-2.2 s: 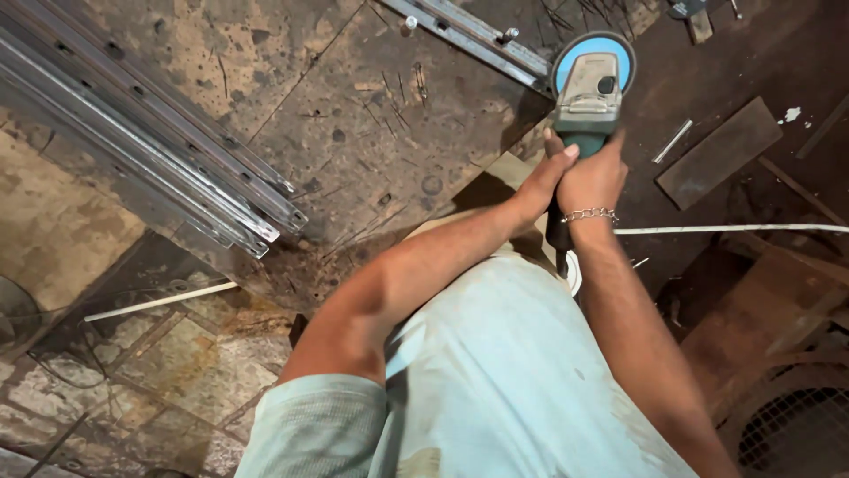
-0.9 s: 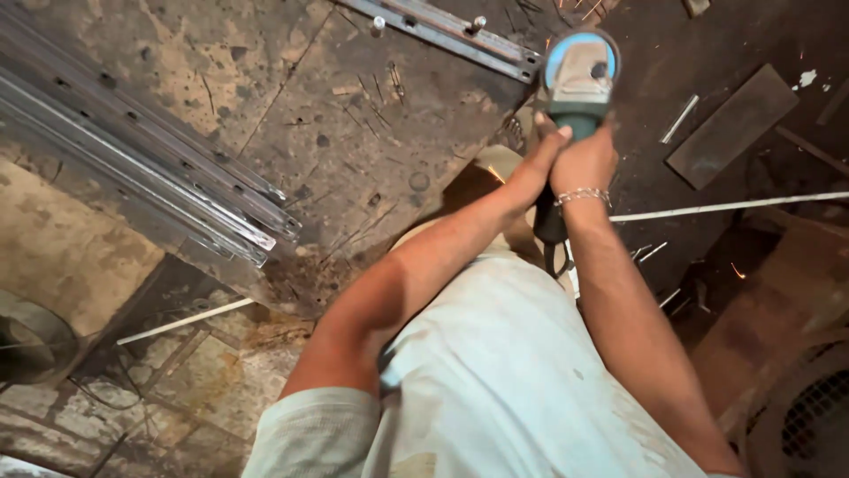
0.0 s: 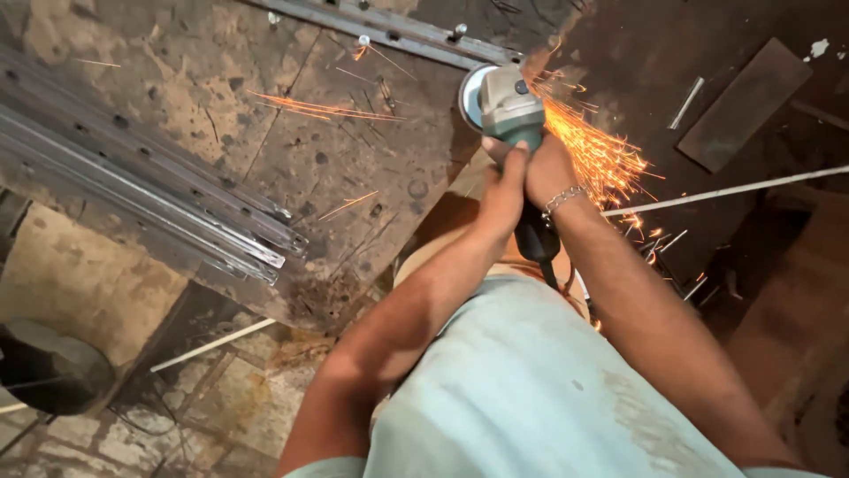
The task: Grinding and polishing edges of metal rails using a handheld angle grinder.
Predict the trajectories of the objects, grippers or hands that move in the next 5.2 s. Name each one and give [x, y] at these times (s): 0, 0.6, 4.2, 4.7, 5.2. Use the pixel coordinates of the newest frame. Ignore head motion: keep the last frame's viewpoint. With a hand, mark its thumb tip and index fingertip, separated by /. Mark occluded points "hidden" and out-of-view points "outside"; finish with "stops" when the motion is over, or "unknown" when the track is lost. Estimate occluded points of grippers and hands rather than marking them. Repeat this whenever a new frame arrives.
green angle grinder with blue disc: [513, 129] [553, 114] hidden hidden [690, 221]
long steel rail with holes and bolts: [385, 29] [385, 29] [210, 24] [206, 19] [218, 17]
left hand: [523, 147]/[514, 161] [547, 131]/[550, 125] outside/[130, 3] outside/[118, 0] [216, 23]/outside
right hand: [490, 141]/[511, 140] [525, 124]/[567, 115] unknown

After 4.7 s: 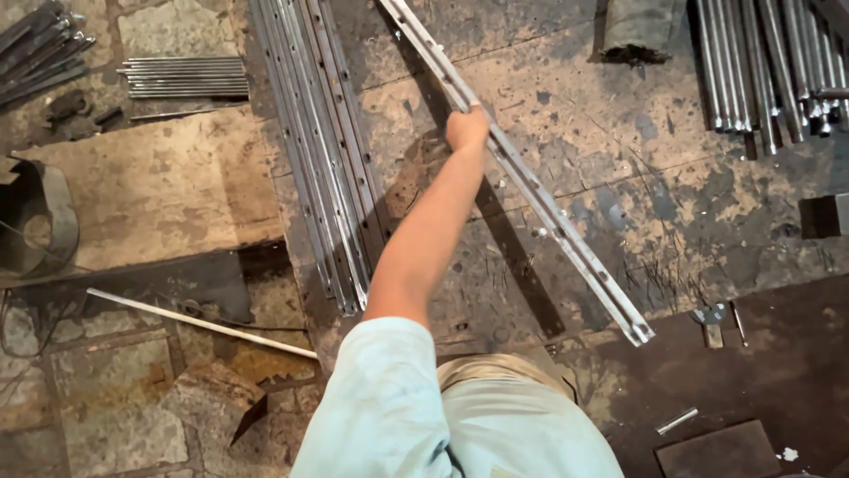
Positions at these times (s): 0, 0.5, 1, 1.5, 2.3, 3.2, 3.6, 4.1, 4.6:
long steel rail with holes and bolts: [507, 159] [528, 169] [537, 176] [551, 183] [542, 192] [551, 203] [556, 201] [554, 201] [560, 205]
left hand: [476, 100]/[472, 117] [523, 170]/[538, 159] [546, 178]/[557, 175] [540, 176]/[564, 176] [552, 195]/[571, 193] [571, 255]/[592, 243] [578, 253]/[594, 247] [574, 256]/[595, 242] [583, 250]/[602, 235]

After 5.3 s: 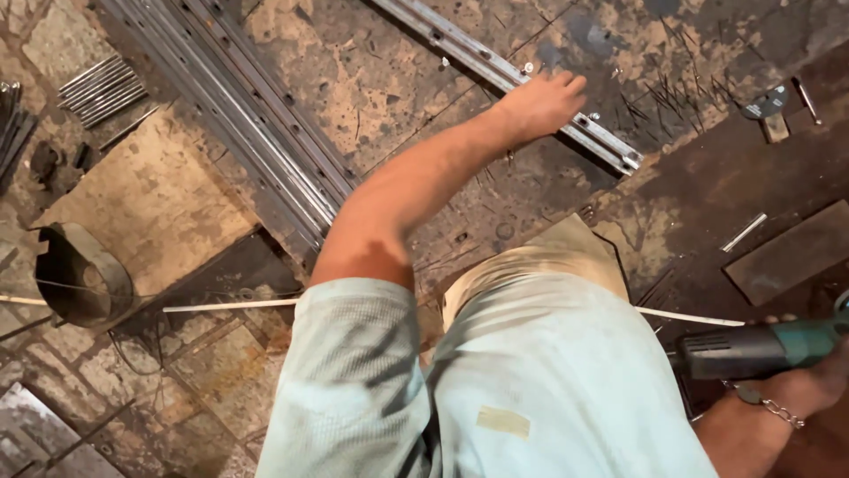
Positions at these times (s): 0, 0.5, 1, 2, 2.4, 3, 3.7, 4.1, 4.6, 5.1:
green angle grinder with blue disc: [776, 347] [767, 339] [766, 352] [770, 343] [789, 338] [811, 336] [685, 209] [666, 202] stops
long steel rail with holes and bolts: [507, 82] [505, 85] [511, 88] [517, 80] [505, 79] [522, 74] [642, 104] stops
left hand: [567, 114]/[567, 107] [553, 132]/[566, 121] [563, 123]/[590, 102] [553, 120]/[573, 91] [549, 121]/[570, 94] [557, 118]/[572, 103] [675, 233]/[659, 254] [662, 222]/[649, 224] [654, 219]/[640, 209] [653, 214]/[646, 209]
right hand: outside/[804, 325] [842, 338]/[792, 320] [834, 333]/[794, 309] [848, 346]/[797, 323] outside/[813, 316] outside/[822, 312] [660, 210]/[676, 215] [633, 209]/[673, 211] [634, 209]/[681, 208] [633, 202]/[687, 202]

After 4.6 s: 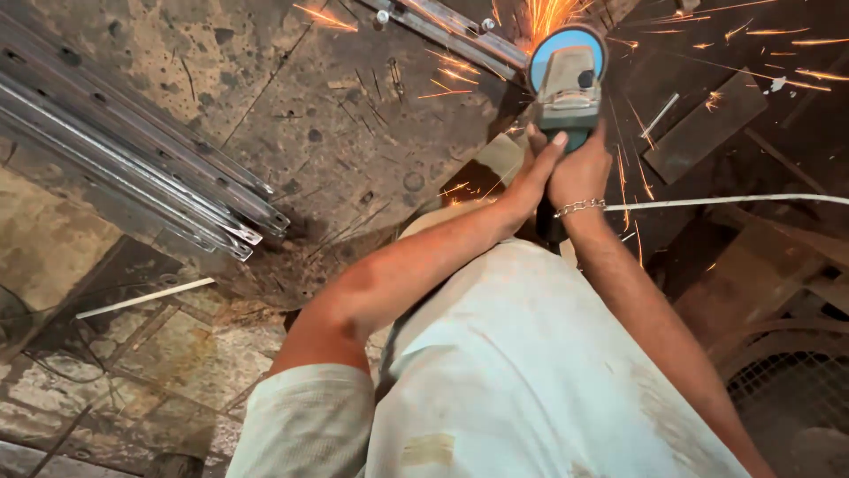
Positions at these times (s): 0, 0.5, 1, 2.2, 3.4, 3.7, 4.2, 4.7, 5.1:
left hand: [557, 140]/[547, 124] [556, 134]/[554, 122] [559, 134]/[555, 122] [560, 135]/[549, 122] [560, 135]/[556, 124] stops

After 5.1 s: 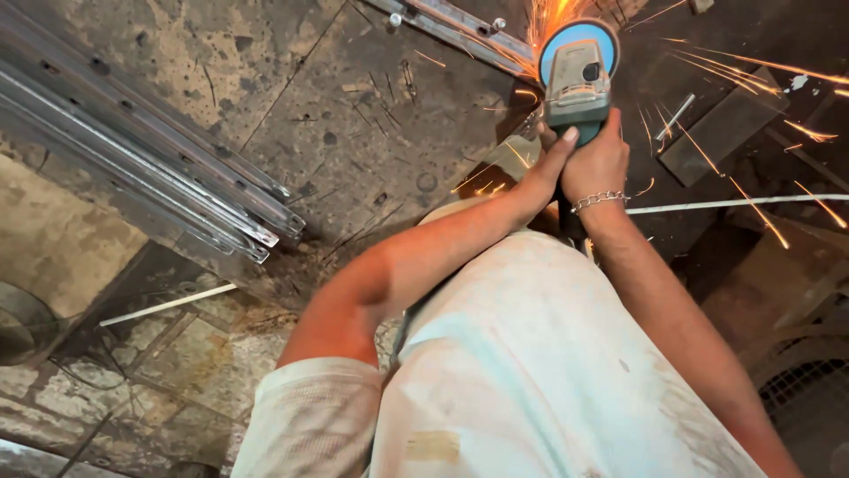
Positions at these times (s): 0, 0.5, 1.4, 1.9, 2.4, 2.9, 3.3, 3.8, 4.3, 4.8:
green angle grinder with blue disc: [578, 104] [583, 102] [577, 105] [573, 106] [570, 105] [563, 105] [568, 98] [562, 104] [567, 101] [560, 103]
right hand: [554, 124]/[598, 111] [556, 128]/[603, 115] [564, 128]/[603, 109] [554, 130]/[601, 110] [541, 130]/[589, 112] [536, 128]/[589, 105] [546, 122]/[593, 103] [542, 128]/[587, 107] [538, 129]/[590, 115] [524, 131]/[573, 113]

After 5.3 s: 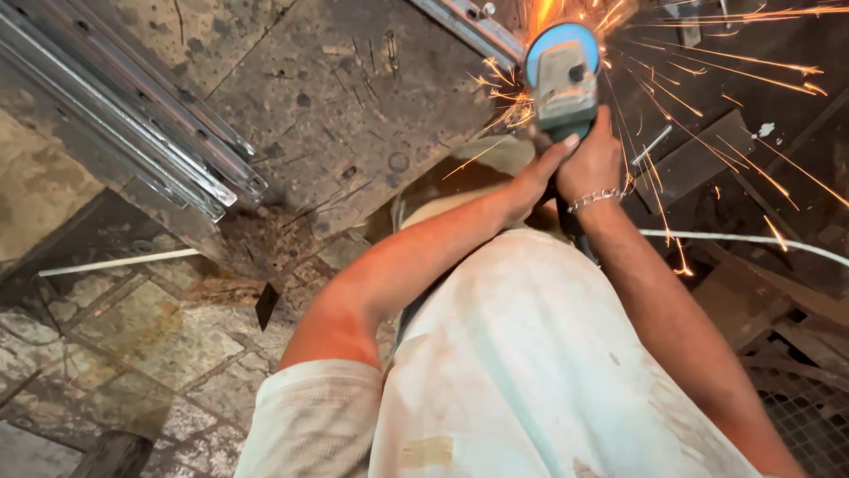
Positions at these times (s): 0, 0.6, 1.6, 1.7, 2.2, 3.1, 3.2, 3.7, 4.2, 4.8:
green angle grinder with blue disc: [566, 109] [570, 105] [576, 94] [572, 94] [578, 99] [602, 126] [612, 125] [603, 116] [598, 107] [592, 102]
left hand: [570, 143]/[585, 144] [568, 138]/[586, 146] [570, 132]/[590, 145] [570, 133]/[591, 145] [574, 136]/[594, 149] [614, 144]/[590, 163] [620, 144]/[599, 164] [606, 137]/[597, 146] [598, 133]/[578, 131] [596, 126]/[569, 125]
right hand: [536, 134]/[586, 121] [535, 130]/[585, 118] [537, 121]/[594, 110] [537, 123]/[596, 108] [542, 123]/[601, 112] [575, 133]/[584, 141] [583, 129]/[595, 136] [572, 127]/[609, 122] [565, 120]/[598, 133] [584, 122]/[596, 119]

